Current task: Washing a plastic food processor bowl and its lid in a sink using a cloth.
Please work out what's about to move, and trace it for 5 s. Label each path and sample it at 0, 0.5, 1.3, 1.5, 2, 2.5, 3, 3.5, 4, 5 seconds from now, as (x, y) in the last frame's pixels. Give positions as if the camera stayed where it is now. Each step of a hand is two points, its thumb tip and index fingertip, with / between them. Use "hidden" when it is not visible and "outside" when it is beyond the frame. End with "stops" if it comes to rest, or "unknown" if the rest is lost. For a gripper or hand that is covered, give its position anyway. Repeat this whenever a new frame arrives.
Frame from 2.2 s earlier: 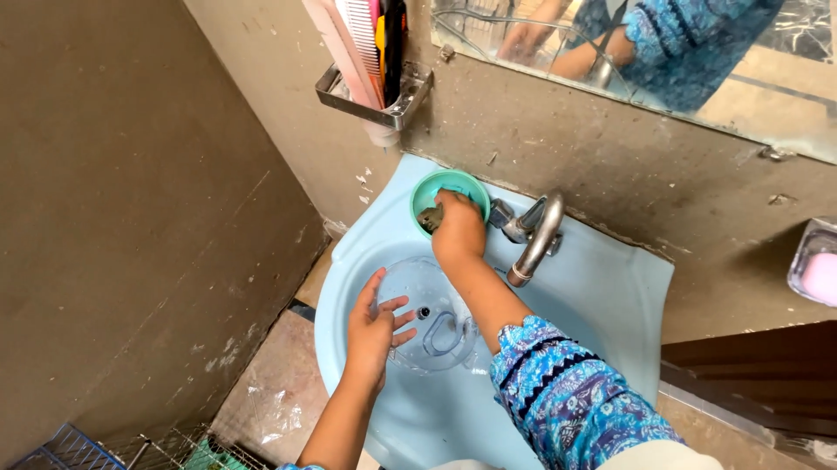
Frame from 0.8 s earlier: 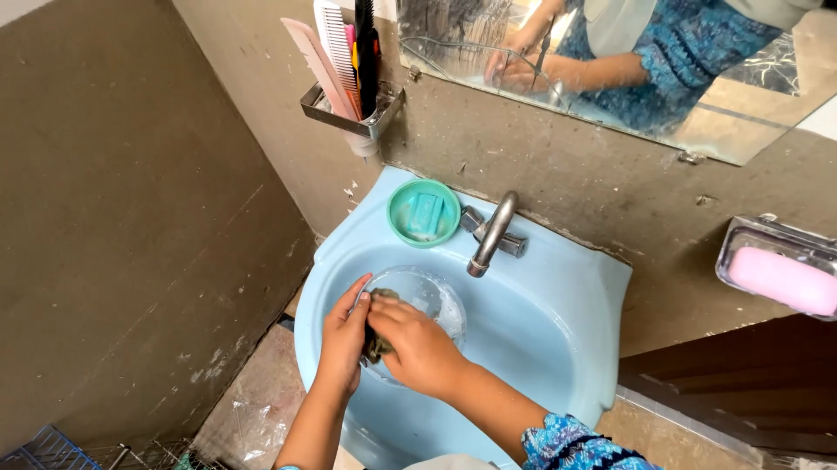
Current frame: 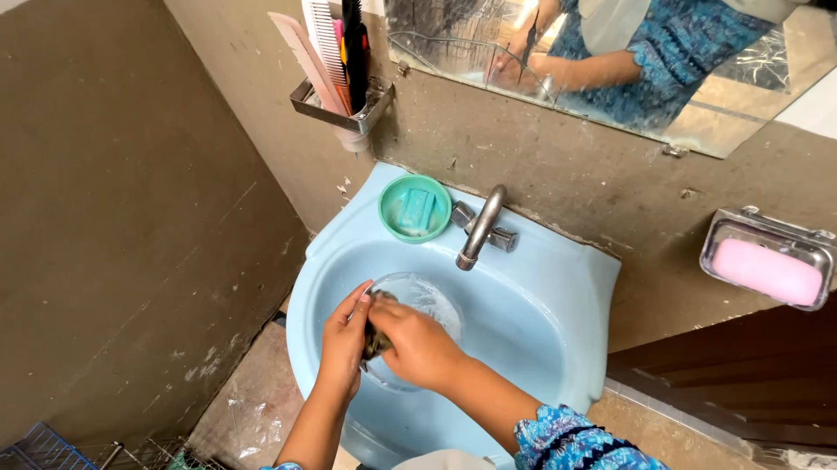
clear plastic food processor lid: (409, 330) (398, 324) (401, 317) (398, 317) (398, 316) (414, 321) (417, 321) (393, 316) (397, 305) (425, 343)
olive green cloth: (377, 334) (396, 301) (391, 291) (402, 307) (407, 314) (382, 325) (380, 325) (410, 304) (414, 289) (403, 312)
left hand: (365, 297)/(373, 282) (361, 301)/(363, 281) (361, 291)/(365, 270) (357, 293)/(358, 273) (359, 291)/(359, 270) (373, 285)/(377, 273) (371, 285)/(377, 273) (356, 298)/(353, 278) (364, 306)/(350, 270) (385, 339)/(394, 314)
right hand: (392, 344)/(371, 309) (410, 317)/(402, 285) (404, 310)/(397, 275) (411, 322)/(418, 306) (412, 323)/(420, 312) (396, 338)/(373, 302) (392, 336)/(372, 300) (407, 320)/(423, 305) (414, 305)/(417, 272) (408, 321)/(398, 291)

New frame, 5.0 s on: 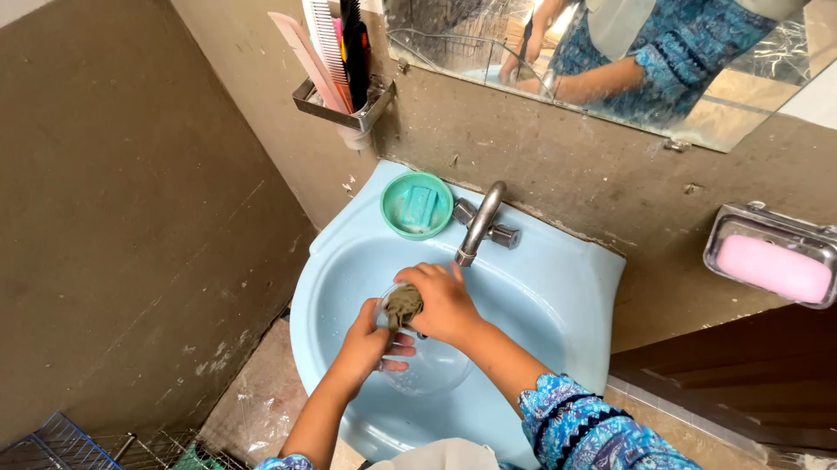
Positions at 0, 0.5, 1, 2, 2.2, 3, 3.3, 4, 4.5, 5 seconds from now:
clear plastic food processor lid: (425, 337) (404, 316) (414, 322) (399, 328) (400, 329) (391, 324) (402, 329) (398, 329) (407, 319) (402, 316)
olive green cloth: (403, 305) (432, 270) (418, 278) (403, 292) (394, 300) (412, 307) (415, 299) (415, 310) (417, 296) (417, 311)
left hand: (385, 332)/(395, 308) (371, 328)/(369, 304) (385, 334)/(374, 285) (369, 327)/(365, 289) (374, 329)/(370, 291) (361, 325)/(353, 291) (374, 326)/(375, 288) (371, 327)/(372, 288) (377, 325)/(373, 287) (364, 305)/(362, 286)
right hand: (407, 315)/(398, 285) (435, 285)/(444, 242) (424, 298)/(424, 267) (410, 306)/(420, 292) (407, 315)/(407, 289) (416, 303)/(413, 311) (422, 309)/(425, 292) (418, 308)/(419, 312) (431, 286)/(421, 296) (429, 323)/(425, 301)

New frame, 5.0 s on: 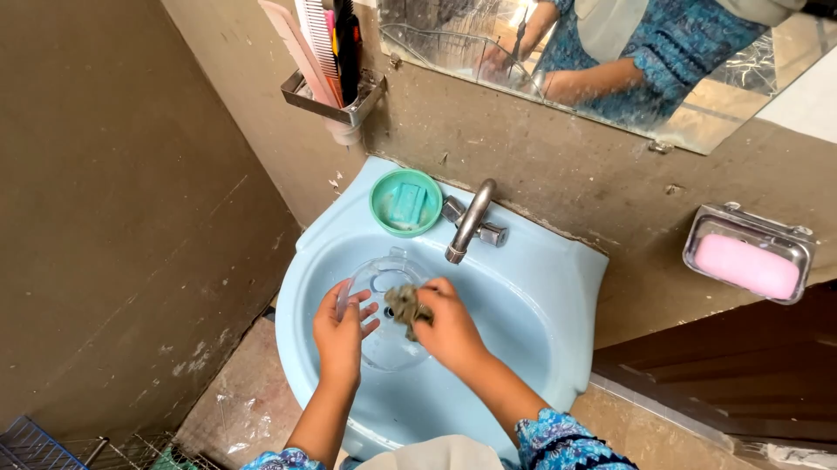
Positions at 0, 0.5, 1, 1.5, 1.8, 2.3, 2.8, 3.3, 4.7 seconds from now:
clear plastic food processor lid: (391, 312) (394, 313) (413, 311) (392, 314) (394, 322) (404, 330) (412, 332) (404, 328) (398, 333)
olive green cloth: (407, 307) (407, 322) (378, 317) (386, 345) (396, 342) (430, 285) (467, 285) (433, 299) (442, 325)
left hand: (353, 301)/(351, 281) (357, 298)/(358, 282) (368, 289)/(372, 273) (352, 295)/(352, 280) (365, 305)/(365, 285) (398, 339)/(379, 327) (401, 348)/(388, 343) (397, 339)/(383, 338) (392, 346)/(378, 337)
right hand: (418, 318)/(414, 296) (416, 330)/(410, 305) (394, 334)/(379, 298) (384, 367)/(384, 343) (408, 362)/(387, 330) (417, 317)/(431, 268) (471, 276)/(466, 274) (429, 317)/(429, 302) (420, 321)/(419, 314)

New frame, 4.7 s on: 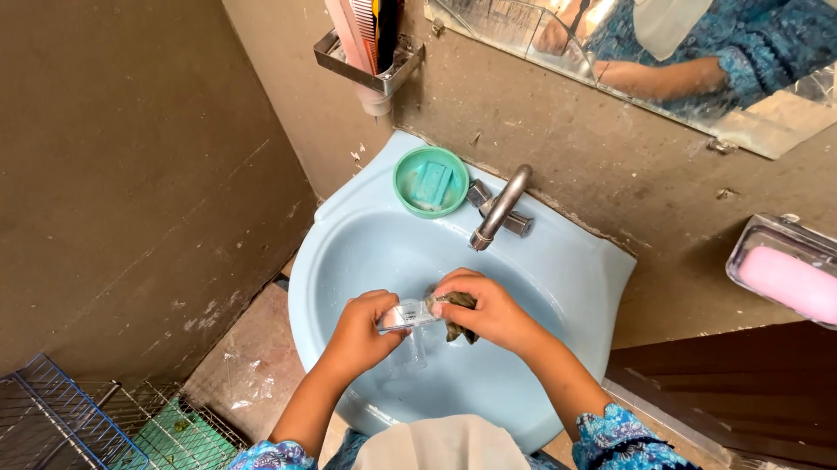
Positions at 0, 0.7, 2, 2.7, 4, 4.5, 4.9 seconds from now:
clear plastic food processor lid: (412, 320) (417, 313) (413, 302) (448, 304) (456, 308) (453, 316) (466, 316)
olive green cloth: (459, 317) (478, 315) (466, 311) (490, 312) (520, 317) (494, 329) (517, 325)
left hand: (405, 333)/(391, 323) (412, 327)/(391, 318) (412, 306)/(383, 290) (451, 313)/(441, 297) (445, 308)/(403, 290) (450, 321)/(444, 305) (450, 323)/(414, 305)
right hand: (436, 310)/(435, 303) (449, 301)/(450, 305) (428, 284)/(430, 291) (450, 296)/(458, 299) (485, 288)/(485, 294) (452, 305)/(458, 309) (478, 303)/(482, 309)

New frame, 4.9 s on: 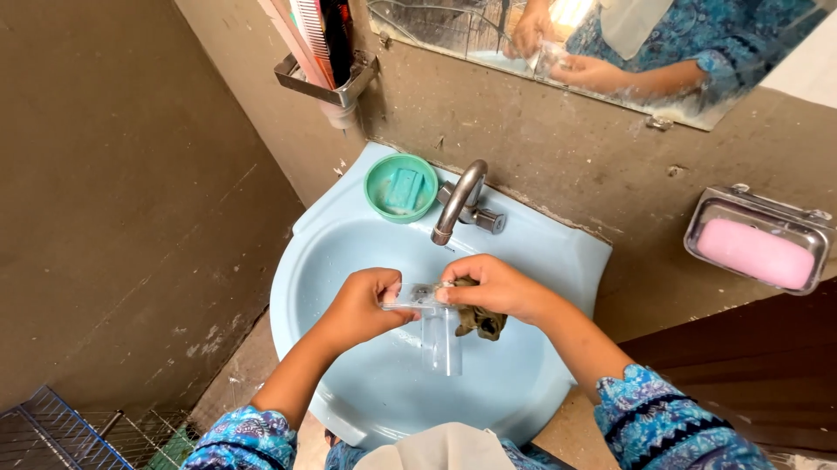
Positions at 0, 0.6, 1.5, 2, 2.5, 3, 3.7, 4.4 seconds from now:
clear plastic food processor lid: (429, 311) (425, 310) (429, 311) (430, 318) (430, 315) (430, 325) (435, 322) (436, 333)
olive green cloth: (480, 316) (463, 319) (471, 320) (469, 328) (476, 325) (479, 337) (496, 329) (495, 322)
left hand: (414, 319)/(376, 303) (417, 319)/(402, 308) (418, 318)/(400, 303) (423, 327)/(395, 313) (421, 327)/(380, 311) (426, 330)/(403, 317) (415, 329)/(375, 312) (430, 347)/(392, 327)
right hand: (439, 297)/(446, 303) (416, 303)/(425, 300) (428, 300)/(436, 304) (421, 302)/(432, 307) (429, 306)/(440, 307) (429, 322)/(438, 320) (451, 305)/(459, 310) (465, 280)/(458, 288)

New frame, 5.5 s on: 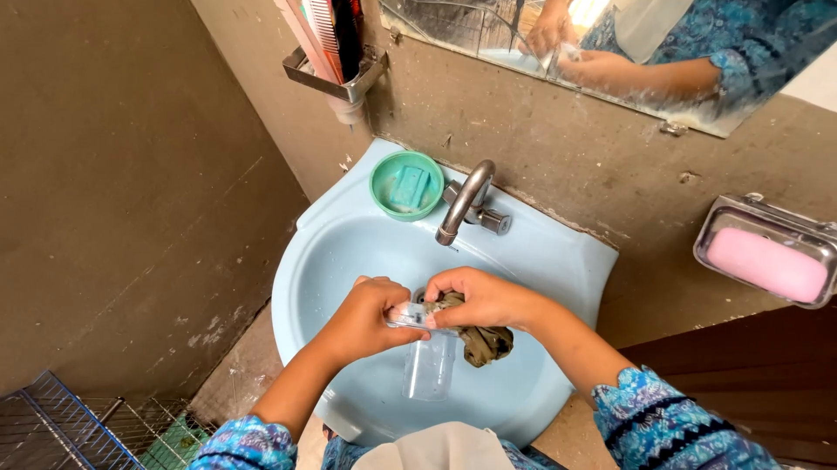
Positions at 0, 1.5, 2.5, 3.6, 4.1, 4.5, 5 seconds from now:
clear plastic food processor lid: (426, 332) (417, 314) (407, 312) (372, 310) (374, 307) (369, 308) (377, 309)
olive green cloth: (480, 336) (473, 319) (464, 326) (401, 335) (415, 351) (399, 333) (429, 322)
left hand: (424, 340)/(388, 322) (416, 317)/(371, 301) (411, 317)/(384, 298) (380, 307)/(341, 293) (376, 312)/(348, 300) stops
right hand: (431, 326)/(432, 316) (427, 288)/(432, 296) (415, 288)/(423, 294) (398, 312)/(388, 290) (401, 315)/(413, 306) (399, 319)/(396, 302) (414, 276)/(438, 281)

